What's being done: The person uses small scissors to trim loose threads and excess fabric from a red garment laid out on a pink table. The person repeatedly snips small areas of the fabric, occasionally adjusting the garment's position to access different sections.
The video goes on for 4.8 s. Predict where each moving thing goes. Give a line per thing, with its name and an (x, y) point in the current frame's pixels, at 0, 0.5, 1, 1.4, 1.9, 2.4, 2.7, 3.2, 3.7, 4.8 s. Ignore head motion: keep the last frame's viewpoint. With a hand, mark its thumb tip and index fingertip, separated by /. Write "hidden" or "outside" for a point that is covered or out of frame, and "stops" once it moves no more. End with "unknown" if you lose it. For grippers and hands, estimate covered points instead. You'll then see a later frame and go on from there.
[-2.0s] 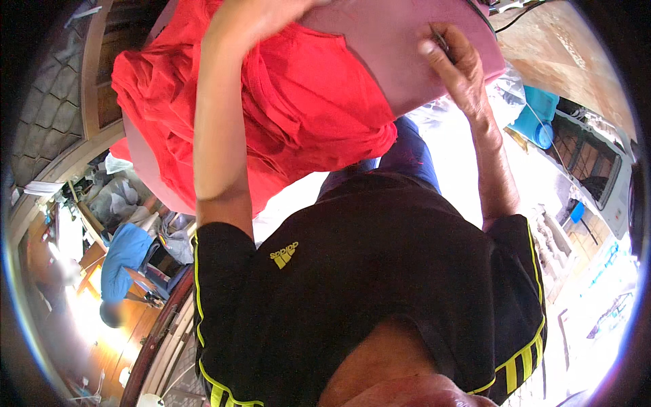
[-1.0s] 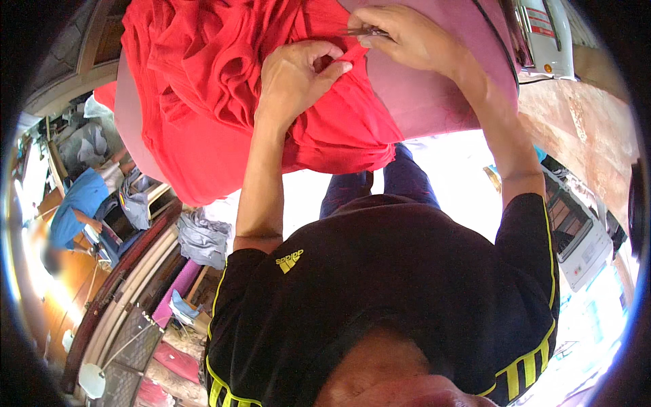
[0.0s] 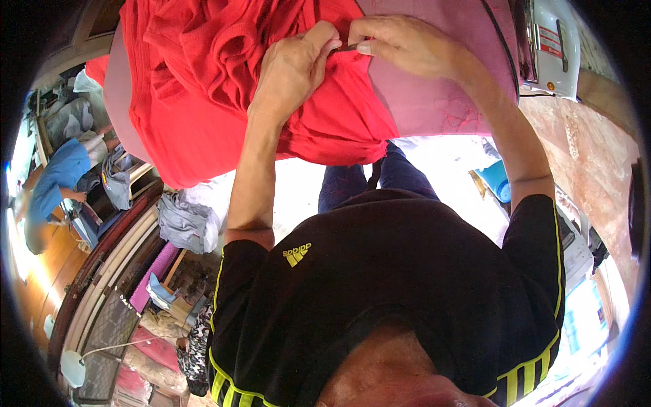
small metal thread snips: (352, 46) (375, 34) (386, 38) (380, 74) (385, 78) (377, 64) (363, 65) (393, 67) (366, 66) (394, 139)
red garment bundle: (249, 81) (258, 83) (255, 90) (246, 93) (250, 97) (254, 98) (254, 98) (259, 91) (250, 91) (241, 93)
left hand: (327, 44)/(328, 40) (324, 173)/(325, 168) (364, 64)/(348, 37) (313, 78)/(320, 70) (342, 80)/(338, 68) (342, 74)/(340, 70) (337, 73)/(335, 64) (313, 190)/(312, 188) (345, 69)/(340, 55) (313, 75)/(318, 67)
right hand: (361, 48)/(359, 43) (372, 52)/(356, 37) (374, 51)/(366, 38) (391, 63)/(372, 55) (388, 78)/(368, 61) (380, 75)/(371, 56) (374, 70)/(366, 57) (381, 77)/(371, 47) (356, 71)/(354, 54) (389, 134)/(387, 127)

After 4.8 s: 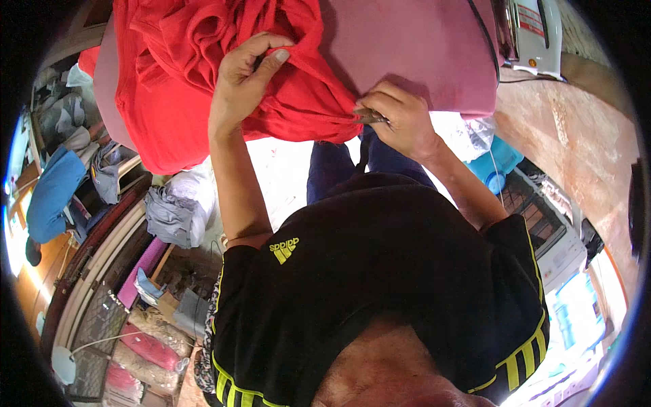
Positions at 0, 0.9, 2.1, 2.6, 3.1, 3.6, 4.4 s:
small metal thread snips: (370, 117) (415, 120) (409, 38) outside outside outside (320, 26)
red garment bundle: (219, 71) (222, 51) (212, 36) (212, 31) (213, 35) (214, 40) (210, 67)
left hand: (287, 53)/(293, 46) (284, 58)/(284, 47) (289, 67)/(285, 59) (295, 72)/(290, 63) (297, 70)/(294, 61) (289, 60)/(285, 49) (292, 60)/(282, 49)
right hand: (365, 113)/(363, 105) (397, 109)/(409, 99) (392, 44)/(407, 25) outside outside (433, 184)/(434, 164) (323, 38)/(303, 25)

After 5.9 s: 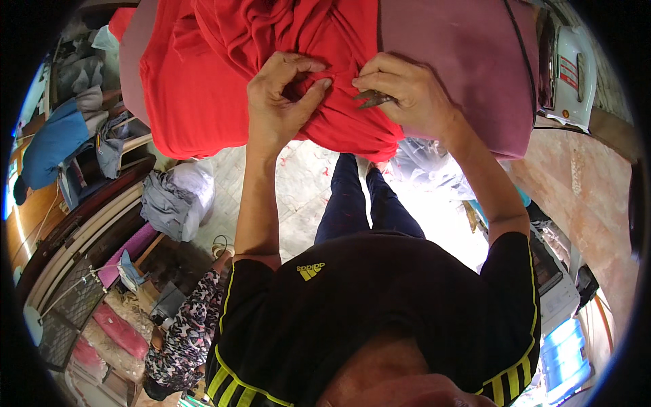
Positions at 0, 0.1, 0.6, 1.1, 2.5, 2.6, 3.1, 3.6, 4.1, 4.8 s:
small metal thread snips: (374, 99) (373, 101) (354, 72) (355, 68) (388, 37) (384, 23) (396, 103) (403, 91) (408, 59) (435, 58)
red garment bundle: (249, 61) (250, 61) (253, 60) (249, 62) (247, 66) (248, 69) (252, 81) (268, 87) (256, 87) (269, 37)
left hand: (322, 81)/(322, 70) (328, 83)/(329, 74) (316, 73)/(313, 65) (334, 75)/(334, 61) (343, 67)/(346, 56) (342, 65)/(344, 55) (346, 67)/(338, 51) (326, 165)/(325, 165) (356, 140)/(346, 133) (316, 85)/(249, 65)
right hand: (385, 92)/(360, 85) (383, 93)/(360, 86) (358, 82)/(358, 66) (341, 75)/(345, 55) (365, 49)/(362, 39) (372, 39)/(380, 32) (380, 104)/(383, 79) (383, 94)/(386, 77) (382, 61)/(388, 40) (416, 58)/(424, 49)

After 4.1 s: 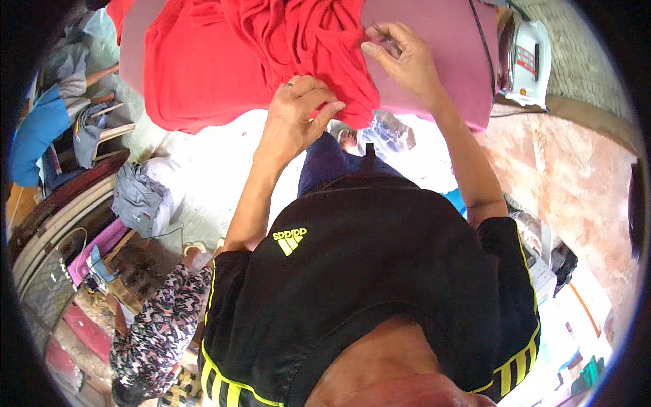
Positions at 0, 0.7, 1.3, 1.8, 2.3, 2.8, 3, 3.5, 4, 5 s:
small metal thread snips: (384, 43) (406, 47) outside (408, 54) (427, 9) outside outside (330, 53) (435, 78) (423, 90)
red garment bundle: (256, 56) (270, 18) (270, 13) (280, 12) outside outside outside (277, 14) (273, 20) (296, 8)
left hand: (337, 107)/(329, 101) (305, 61)/(250, 40) (286, 53)/(238, 33) (284, 25)/(259, 14) (322, 6)/outside (294, 38)/(279, 15) (311, 44)/(291, 29) (354, 3)/outside (379, 54)/(370, 23) (338, 40)/outside
right hand: (363, 43)/(369, 28) (391, 46)/(398, 40) outside (391, 48)/(408, 38) (410, 4)/(402, 7) outside outside (322, 50)/(324, 43) (423, 65)/(419, 61) (398, 81)/(401, 68)

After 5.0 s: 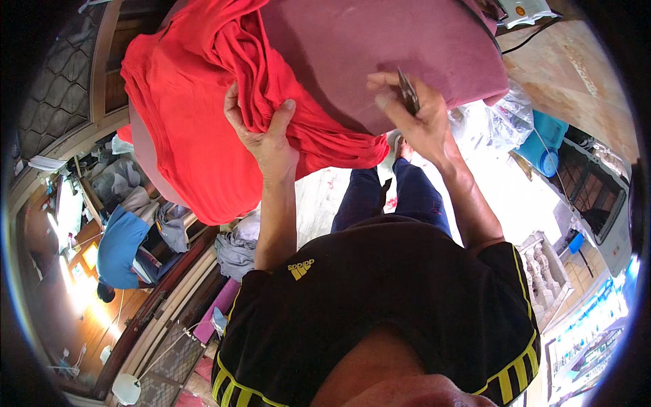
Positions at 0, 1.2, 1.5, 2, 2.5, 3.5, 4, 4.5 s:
small metal thread snips: (408, 92) (300, 62) (289, 47) (288, 63) (180, 139) (177, 155) (175, 152) (167, 152)
red garment bundle: (229, 112) (221, 137) (221, 137) (223, 138) (203, 134) (190, 132) (183, 137) (181, 144)
left hand: (290, 102)/(239, 83) (215, 188)/(217, 192) (203, 163)/(191, 154) (239, 180)/(214, 169) (188, 167)/(177, 171) (175, 161)/(176, 161) (171, 165)/(170, 166) (172, 177)/(172, 176)
right hand: (374, 102)/(369, 82) (278, 72)/(275, 63) (273, 59)/(269, 57) (272, 75)/(270, 72) (184, 143)/(173, 141) (182, 157)/(178, 151) (179, 154)/(175, 148) (170, 155)/(164, 148)

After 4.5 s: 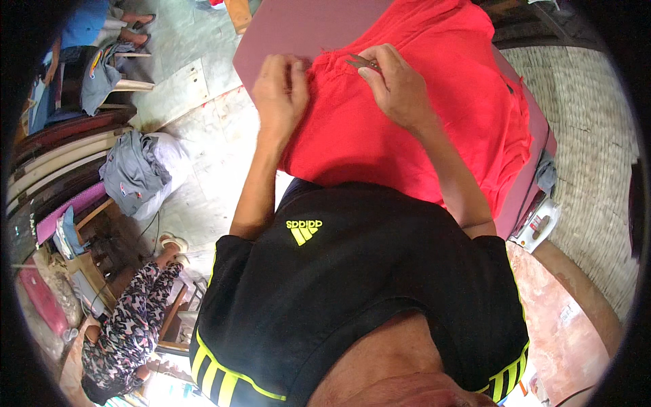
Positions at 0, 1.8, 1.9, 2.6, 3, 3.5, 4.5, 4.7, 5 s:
small metal thread snips: (363, 64) (395, 119) (395, 119) (397, 126) (391, 128) (394, 128) (397, 125) (389, 127) (390, 127)
red garment bundle: (417, 112) (418, 141) (418, 142) (414, 147) (414, 150) (416, 153) (414, 154) (414, 157) (415, 160)
left hand: (298, 66)/(296, 64) (369, 129)/(372, 124) (369, 130)/(372, 124) (341, 138)/(345, 129) (361, 122)/(364, 117) (318, 139)/(320, 135) (374, 118)/(369, 118) (375, 119)/(369, 120) (375, 120)/(373, 121)
right hand: (360, 70)/(365, 57) (395, 127)/(394, 113) (395, 126)/(394, 113) (394, 133)/(394, 115) (391, 136)/(392, 122) (396, 134)/(393, 123) (398, 131)/(395, 119) (392, 134)/(392, 121) (393, 132)/(392, 122)

